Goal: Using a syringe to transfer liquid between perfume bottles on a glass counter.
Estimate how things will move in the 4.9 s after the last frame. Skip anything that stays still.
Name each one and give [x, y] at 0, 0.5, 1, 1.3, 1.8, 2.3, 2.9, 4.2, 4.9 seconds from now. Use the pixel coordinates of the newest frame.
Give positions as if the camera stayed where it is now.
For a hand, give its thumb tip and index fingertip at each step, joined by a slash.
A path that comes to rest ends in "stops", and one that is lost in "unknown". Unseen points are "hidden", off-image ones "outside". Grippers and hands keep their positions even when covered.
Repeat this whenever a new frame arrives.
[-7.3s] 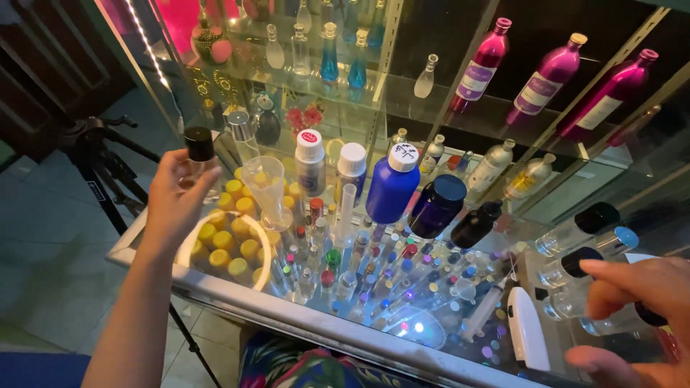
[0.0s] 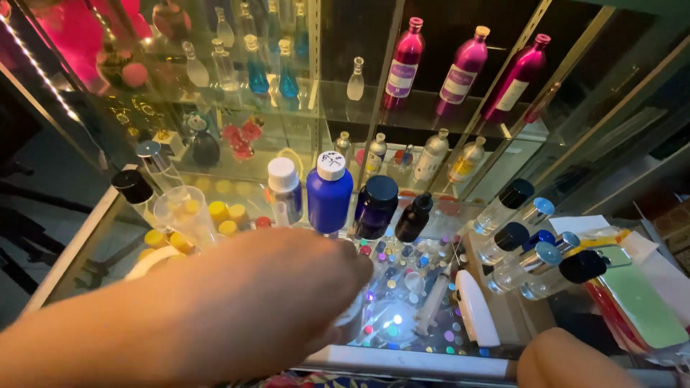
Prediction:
small silver aluminium bottle: [348, 313] [375, 291] [382, 264] [379, 266] [374, 266] stops
left hand: [345, 327]/[335, 307] [374, 292]/[399, 235] [398, 287]/[387, 235] [395, 284]/[384, 257] [389, 283]/[384, 255] stops

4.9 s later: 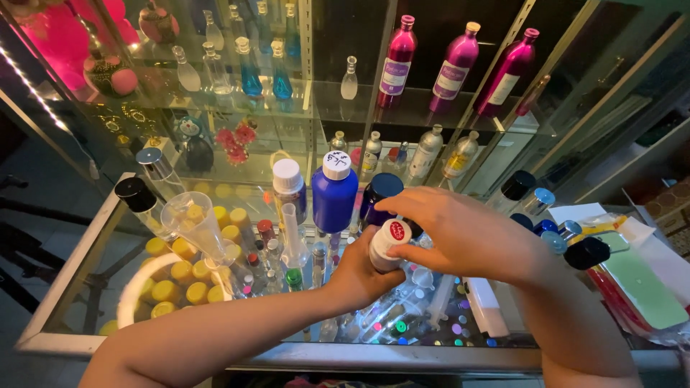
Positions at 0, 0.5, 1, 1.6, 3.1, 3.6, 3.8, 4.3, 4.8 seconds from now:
white screw cap with red sticker: [396, 233] [396, 231] [413, 247] hidden [407, 261] stops
left hand: [400, 273]/[392, 246] [399, 272]/[392, 241] [391, 268]/[385, 234] [391, 267]/[379, 231] [393, 266]/[390, 234] [391, 266]/[389, 235] [394, 267]/[386, 231] [396, 267]/[390, 238] [393, 266]/[388, 237]
right hand: [392, 256]/[376, 210] [402, 253]/[376, 224] [413, 259]/[409, 234] [399, 267]/[420, 264] [390, 241]/[390, 236] [387, 241]/[398, 246] [393, 241]/[400, 245] [391, 250]/[387, 241] [387, 247]/[390, 246]

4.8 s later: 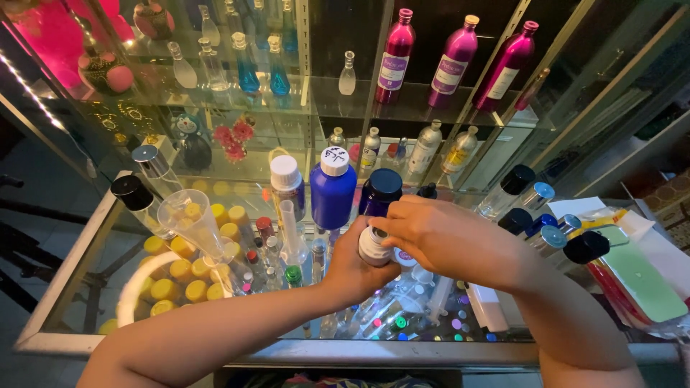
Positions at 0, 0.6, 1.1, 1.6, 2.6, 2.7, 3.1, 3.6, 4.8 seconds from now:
translucent plastic inner stopper: [379, 232] [382, 231] [380, 231] [381, 232] [379, 233] [380, 232] [379, 233] [413, 226] [407, 250]
left hand: [391, 261]/[386, 232] [393, 262]/[388, 234] [390, 261]/[388, 233] [393, 260]/[388, 236] [400, 260]/[387, 237] [402, 260]/[389, 235] [399, 262]/[387, 236] [395, 262]/[385, 232] [407, 262]/[389, 231]
right hand: [386, 242]/[388, 241] [390, 239]/[388, 240] [387, 241]/[392, 244] [383, 247]/[386, 240] [379, 248]/[389, 240] [380, 249]/[391, 243] [381, 244]/[397, 247] [415, 245]/[404, 227] [454, 299]/[426, 272]

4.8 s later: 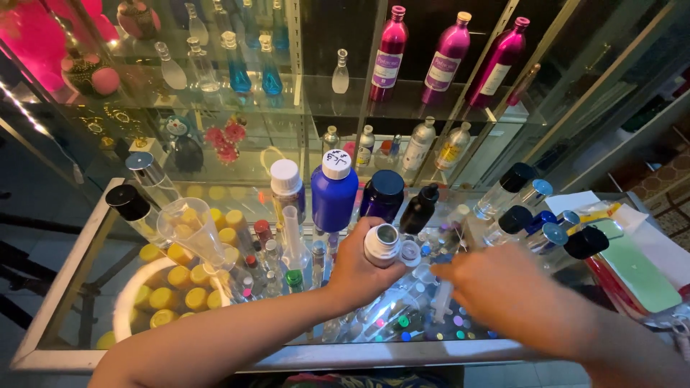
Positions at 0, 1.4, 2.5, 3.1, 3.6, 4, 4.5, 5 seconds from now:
clear plastic syringe with needle: [442, 296] [512, 243] [406, 191] [406, 191] [419, 182] [422, 179] [439, 174] [478, 159]
narrow clear measuring cylinder: [292, 235] [292, 235] [292, 235] [292, 235] [292, 235] [295, 229] [321, 227] [353, 230]
left hand: [410, 263]/[390, 232] [410, 263]/[389, 229] [413, 275]/[371, 226] [359, 214]/[342, 183] [315, 236]/[285, 187] [300, 233]/[275, 229] [337, 233]/[319, 222] [361, 234]/[357, 217]
right hand: [458, 298]/[428, 272] [526, 265]/[510, 225] [424, 175]/[387, 170] [416, 176]/[390, 186] [433, 170]/[393, 178] [440, 167]/[404, 201] [465, 160]/[421, 201] [532, 131]/[468, 179]

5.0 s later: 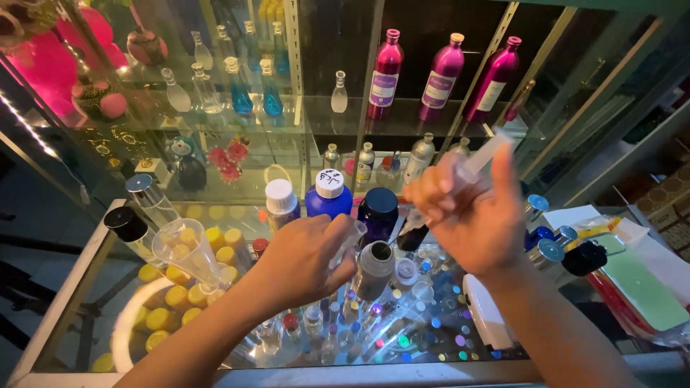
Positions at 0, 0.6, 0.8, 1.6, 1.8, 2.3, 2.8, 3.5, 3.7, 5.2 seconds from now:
clear plastic syringe with needle: [458, 179] [551, 159] [527, 167] [482, 178] [483, 180] [480, 181] stops
left hand: [351, 253]/[348, 236] [362, 250]/[352, 239] [363, 250]/[352, 240] [365, 253]/[355, 241] stops
right hand: [512, 150]/[451, 198] [654, 138]/[568, 174] [638, 141]/[553, 182] [560, 136]/[501, 190] [558, 138]/[501, 190] [551, 138]/[498, 190] [549, 141]/[496, 192] [545, 141]/[493, 192] [542, 140]/[493, 192] [534, 142]/[492, 193]

